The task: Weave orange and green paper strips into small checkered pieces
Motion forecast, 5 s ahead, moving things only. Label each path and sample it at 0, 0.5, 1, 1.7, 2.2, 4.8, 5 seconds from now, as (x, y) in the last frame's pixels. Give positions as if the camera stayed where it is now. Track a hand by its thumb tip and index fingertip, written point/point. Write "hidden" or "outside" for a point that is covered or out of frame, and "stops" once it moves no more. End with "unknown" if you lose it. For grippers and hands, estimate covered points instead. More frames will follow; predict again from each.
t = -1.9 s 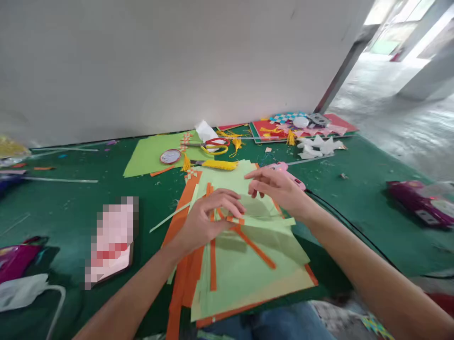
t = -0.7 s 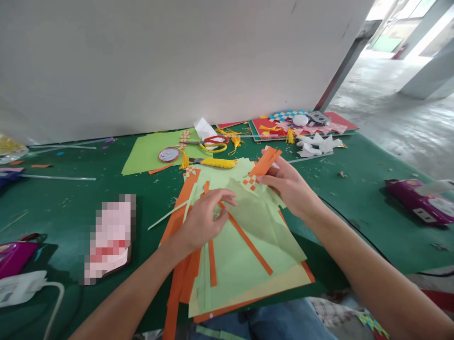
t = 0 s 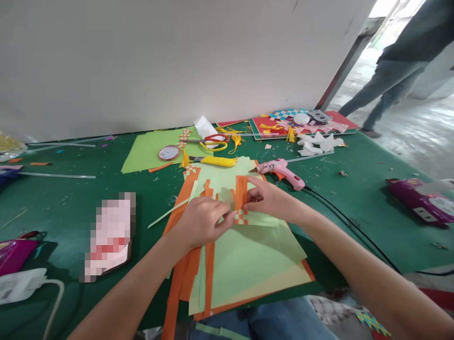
left hand: (232, 213)/(221, 223) (240, 223)/(241, 224) (240, 222)/(239, 223) (240, 220)/(243, 222) (239, 220)/(246, 219) stops
right hand: (244, 209)/(234, 183) (244, 209)/(232, 179) (253, 220)/(249, 218) (270, 216)/(265, 219) (271, 215)/(263, 215) (306, 179)/(299, 169) (281, 180)/(292, 176)

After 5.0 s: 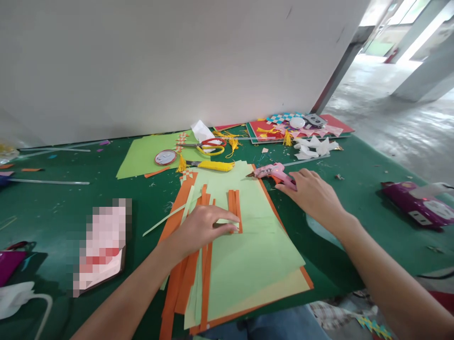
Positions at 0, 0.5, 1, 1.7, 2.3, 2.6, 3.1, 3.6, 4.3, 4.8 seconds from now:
pink hot glue gun: (275, 173) (278, 175) (270, 197) (269, 198) (270, 197) (269, 197) (269, 198) (293, 191) (309, 183) (304, 185)
right hand: (278, 185)/(288, 181) (283, 189)/(291, 182) (279, 212)/(284, 200) (278, 212)/(282, 202) (280, 212)/(282, 202) (279, 213)/(283, 202) (279, 214)/(283, 203) (299, 208)/(308, 196) (310, 199)/(321, 193) (304, 199)/(315, 195)

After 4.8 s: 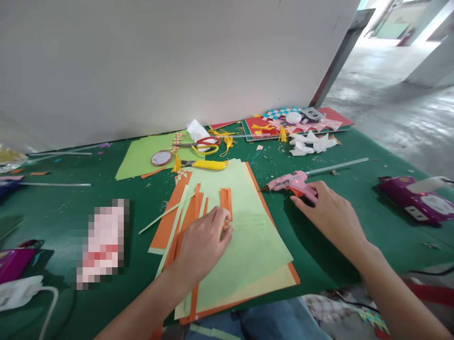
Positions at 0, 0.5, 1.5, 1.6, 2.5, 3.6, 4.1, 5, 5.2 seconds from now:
left hand: (226, 226)/(227, 223) (228, 223)/(227, 226) (229, 223)/(228, 225) (229, 223)/(229, 225) (213, 223)/(224, 213) (231, 233)/(231, 208) (232, 226)/(236, 205) (228, 222)/(232, 206) (226, 224)/(230, 207)
right hand: (295, 197)/(307, 193) (255, 238)/(248, 227) (255, 238)/(248, 225) (255, 237)/(248, 225) (248, 257)/(239, 243) (248, 226)/(242, 219) (248, 225)/(240, 216) (236, 218)/(234, 213) (236, 222)/(232, 217)

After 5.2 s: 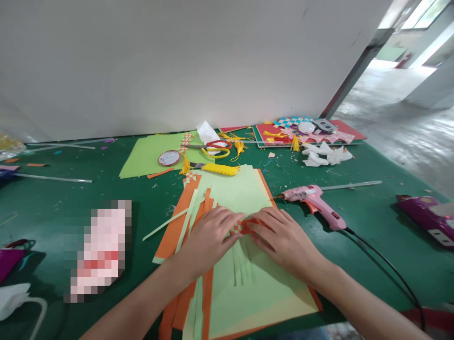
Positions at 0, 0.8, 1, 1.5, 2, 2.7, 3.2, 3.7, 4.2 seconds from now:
left hand: (242, 235)/(245, 216) (243, 231)/(242, 204) (245, 235)/(245, 205) (237, 226)/(238, 200) (240, 227)/(239, 206) (234, 226)/(250, 217) (233, 223)/(251, 217) (232, 225)/(247, 214) (232, 224)/(249, 213)
right hand: (252, 234)/(247, 227) (255, 234)/(256, 212) (258, 234)/(251, 220) (266, 226)/(260, 222) (276, 213)/(271, 215) (258, 237)/(254, 226) (259, 235)/(257, 227) (259, 234)/(257, 227) (251, 235)/(246, 223)

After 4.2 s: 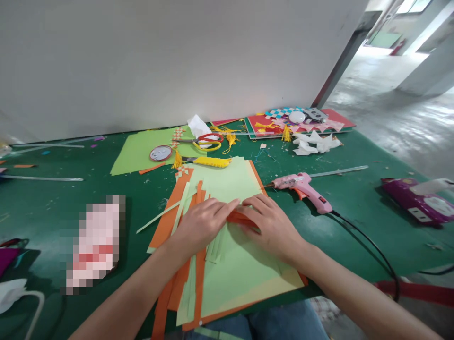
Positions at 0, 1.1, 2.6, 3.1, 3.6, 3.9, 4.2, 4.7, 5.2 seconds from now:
pink hot glue gun: (301, 185) (301, 185) (273, 183) (256, 187) (255, 187) (255, 187) (256, 186) (271, 179) (302, 176)
left hand: (222, 214)/(238, 202) (228, 211)/(237, 197) (219, 209)/(219, 216) (219, 209)/(218, 215) (219, 210)/(218, 216) (219, 209)/(218, 215) (219, 209)/(218, 216) (218, 211)/(225, 208) (225, 209)/(229, 203)
right hand: (241, 223)/(236, 212) (253, 215)/(245, 211) (277, 196)/(287, 187) (262, 198)/(267, 192) (262, 199)/(269, 197) (264, 199)/(269, 197) (264, 199)/(270, 196) (273, 193)/(281, 183) (300, 189)/(312, 182)

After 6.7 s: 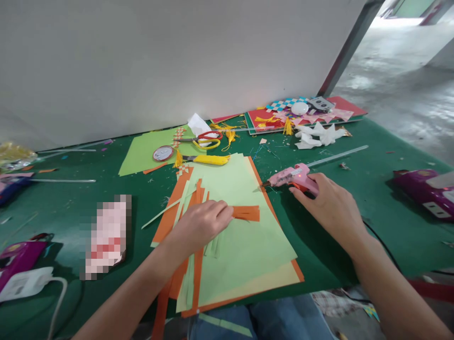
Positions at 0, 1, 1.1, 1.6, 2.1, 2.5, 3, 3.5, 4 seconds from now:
orange and green woven paper piece: (236, 213) (226, 214) stops
pink hot glue gun: (296, 177) (271, 185) (263, 187) (252, 188) (252, 189) (252, 188) (252, 188) (255, 188) (282, 179)
left hand: (229, 216)/(225, 216) (219, 212)/(215, 219) (218, 212)/(216, 219) (218, 212)/(216, 219) (218, 212)/(214, 220) (218, 213)/(214, 220) (216, 216)/(220, 214) (216, 214)/(221, 210) (224, 217)/(223, 208)
right hand: (294, 189)/(306, 185) (274, 198)/(283, 188) (266, 200)/(273, 190) (258, 201)/(261, 192) (258, 201)/(262, 192) (258, 200)/(262, 192) (258, 203)/(263, 192) (259, 202)/(265, 190) (284, 194)/(294, 180)

